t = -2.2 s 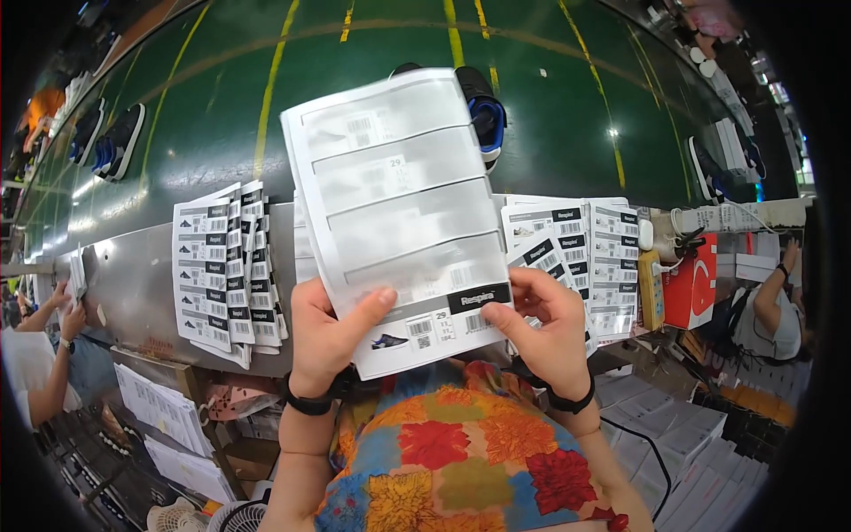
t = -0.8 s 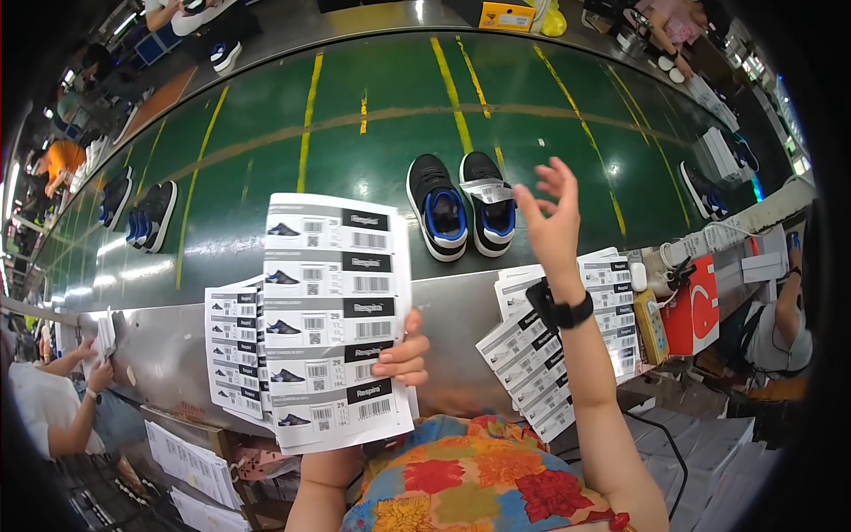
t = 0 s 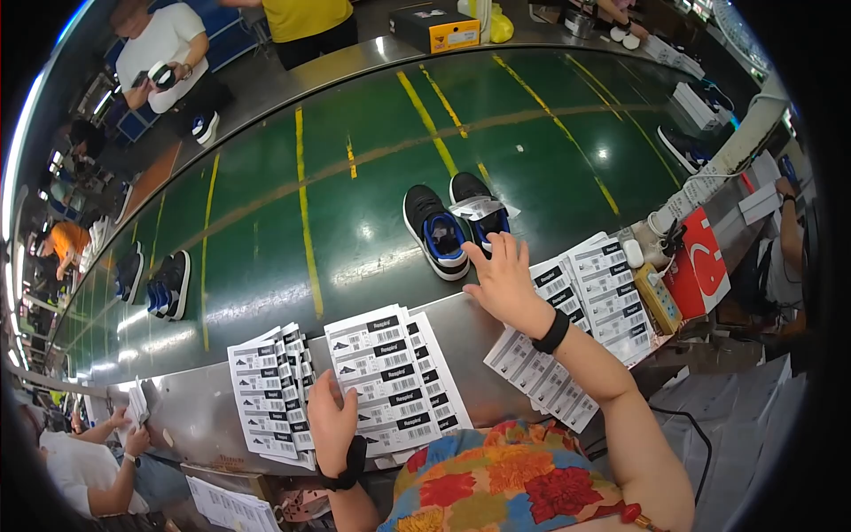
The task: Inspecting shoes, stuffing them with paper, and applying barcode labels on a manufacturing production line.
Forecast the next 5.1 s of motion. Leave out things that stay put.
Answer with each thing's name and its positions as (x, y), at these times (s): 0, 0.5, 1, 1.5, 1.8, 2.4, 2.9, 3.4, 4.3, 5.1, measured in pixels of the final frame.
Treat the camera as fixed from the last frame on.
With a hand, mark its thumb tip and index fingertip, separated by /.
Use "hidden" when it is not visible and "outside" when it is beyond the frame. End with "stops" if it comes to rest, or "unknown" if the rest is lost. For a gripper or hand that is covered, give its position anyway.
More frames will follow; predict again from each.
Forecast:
stack of barcode label sheets: (391, 383) (377, 359) stops
barcode label sheet: (539, 376) (539, 376) (539, 376) (560, 364) (555, 364) (553, 369) (555, 367) (552, 368) (557, 347) (550, 346)
barcode sticker: (481, 207) (481, 207) (449, 200) (501, 190) stops
left hand: (356, 393)/(332, 371) (479, 364)/(471, 328) (486, 384)/(488, 358) (496, 425)/(510, 400) (571, 516)/(596, 503) outside outside outside outside/(668, 528) outside/(634, 530)
right hand: (469, 285)/(467, 247) (414, 272)/(423, 253) (461, 230)/(466, 199) (584, 335)/(590, 320) (585, 382)/(600, 367) (567, 387)/(588, 355) (571, 388)/(589, 358) (576, 390)/(596, 360) (583, 386)/(604, 356) (600, 368)/(611, 355)

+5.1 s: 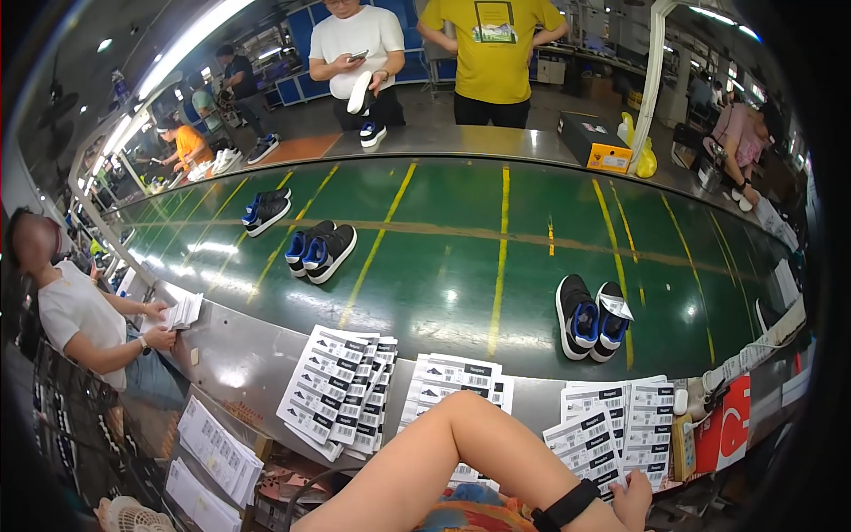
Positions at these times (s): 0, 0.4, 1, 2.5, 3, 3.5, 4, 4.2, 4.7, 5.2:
left hand: outside outside outside (542, 425)/(549, 429) (513, 373)/(523, 374) (514, 378)/(524, 378) (517, 379)/(526, 380) (516, 380)/(524, 381) (517, 375)/(526, 380) (517, 379)/(524, 388)
right hand: (614, 486)/(627, 480) (631, 470)/(632, 475) (603, 495)/(622, 486) (564, 490)/(565, 489) (565, 494)/(565, 491) (564, 500)/(567, 496) (579, 482)/(587, 469) (577, 481)/(585, 467) (571, 456)/(573, 454) (573, 462)/(575, 458)

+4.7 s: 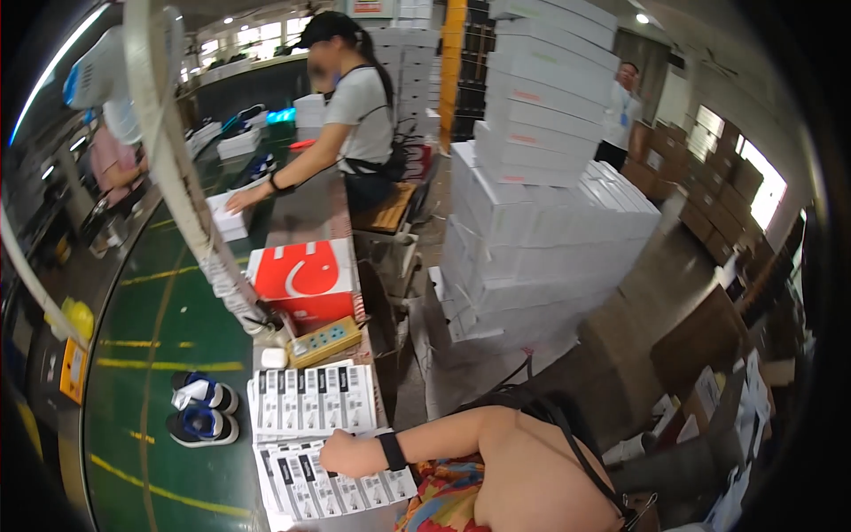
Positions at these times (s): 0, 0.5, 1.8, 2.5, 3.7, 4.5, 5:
left hand: outside outside outside outside outside outside (295, 530)/(298, 528)
right hand: (349, 463)/(346, 462) (354, 464)/(349, 463) (381, 459)/(362, 452) (372, 458)/(360, 452) (382, 461)/(358, 448) stops

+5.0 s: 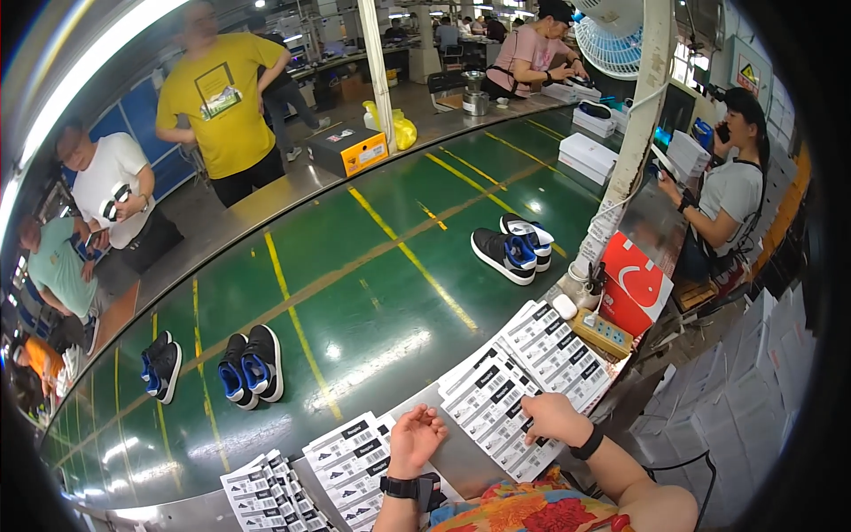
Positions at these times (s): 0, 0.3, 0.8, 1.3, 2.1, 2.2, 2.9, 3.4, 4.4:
black sneaker with blue lining: (237, 371) (237, 371) (237, 371) (237, 371) (237, 371) (237, 371) (237, 371) (278, 355) (397, 477)
black sneaker with blue lining: (263, 363) (263, 363) (263, 363) (263, 363) (263, 363) (263, 363) (263, 363) (310, 351) (433, 453)
left hand: (417, 409)/(421, 411) (411, 411)/(416, 410) (410, 411)/(416, 411) (411, 412)/(419, 411) (407, 413)/(413, 413) (407, 413)/(413, 412) (318, 396)/(284, 365) (301, 381)/(281, 368) (428, 510)/(397, 483)
right hand: (528, 440)/(533, 416) (523, 441)/(528, 416) (523, 441)/(528, 417) (523, 442)/(528, 417) (520, 446)/(521, 420) (520, 446)/(521, 420) (481, 467)/(484, 443) (473, 461)/(475, 439) (471, 474)/(462, 433)

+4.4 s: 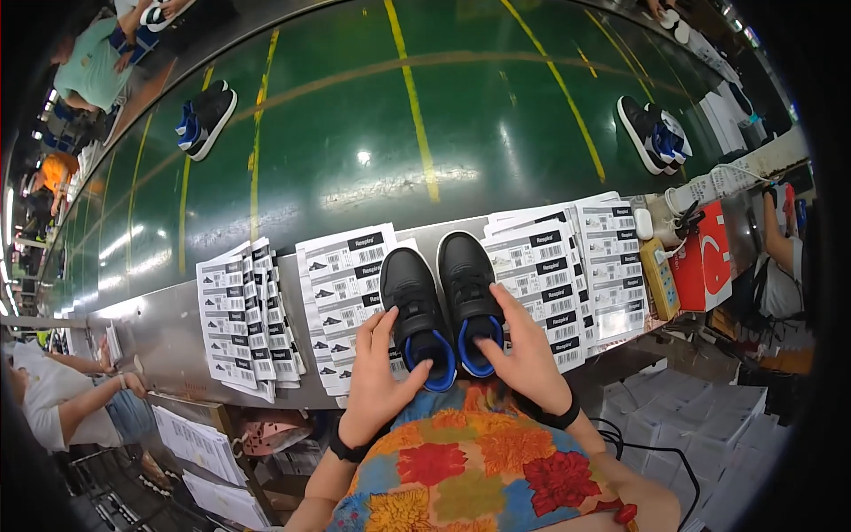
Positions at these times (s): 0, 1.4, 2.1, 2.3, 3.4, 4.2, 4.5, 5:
stack of barcode label sheets: (348, 303) (348, 303) (348, 303) (348, 303) (348, 303) (348, 303) (348, 303) (367, 309)
black sneaker with blue lining: (415, 313) (420, 311) (414, 327) (409, 307) (406, 324) (380, 270) (382, 142) (400, 139)
black sneaker with blue lining: (471, 299) (473, 302) (495, 309) (464, 292) (480, 308) (495, 255) (435, 130) (451, 136)
left hand: (415, 360)/(399, 314) (433, 354)/(424, 330) (419, 247)/(413, 248) (416, 299)/(406, 284) (369, 340)/(365, 282) (389, 319)/(374, 280) (363, 153)/(354, 128) (336, 296)/(306, 273)
right hand: (480, 341)/(496, 288) (477, 332)/(481, 310) (453, 232)/(448, 235) (461, 286)/(469, 266) (514, 302)/(491, 257) (489, 243)/(480, 210) (445, 145)/(451, 117) (380, 239)/(383, 232)

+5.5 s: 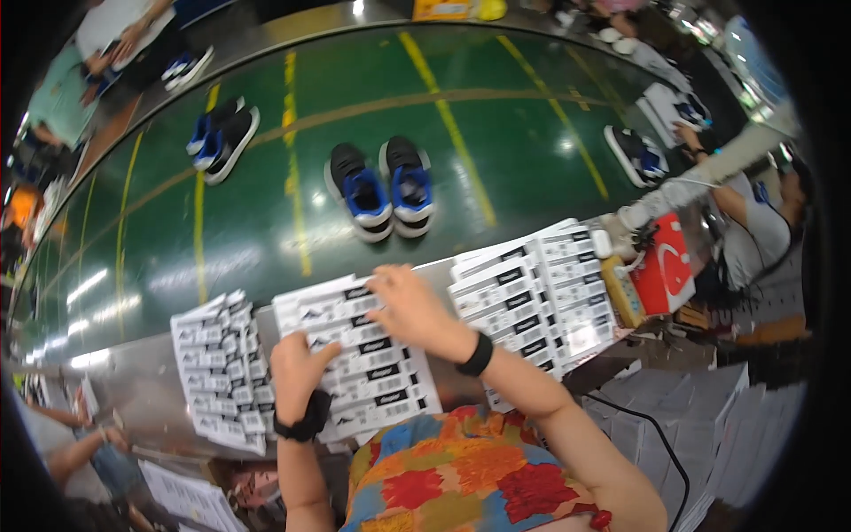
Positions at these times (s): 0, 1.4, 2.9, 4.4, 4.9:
stack of barcode label sheets: (354, 359) (391, 335) (314, 371) (326, 333) (326, 333)
barcode sticker: (339, 306) (437, 292) (476, 167) stops
black sneaker with blue lining: hidden (152, 177) (152, 177) (191, 201) (384, 342)
black sneaker with blue lining: hidden (175, 176) (175, 176) (216, 182) (436, 332)
left hand: (335, 348)/(306, 355) (406, 354)/(402, 335) (288, 350)/(274, 330) (220, 220)/(215, 215) (403, 429)/(397, 409)
right hand: (372, 314)/(372, 286) (417, 318)/(441, 267) (400, 362)/(408, 325) (405, 398)/(407, 324) (462, 381)/(468, 330)

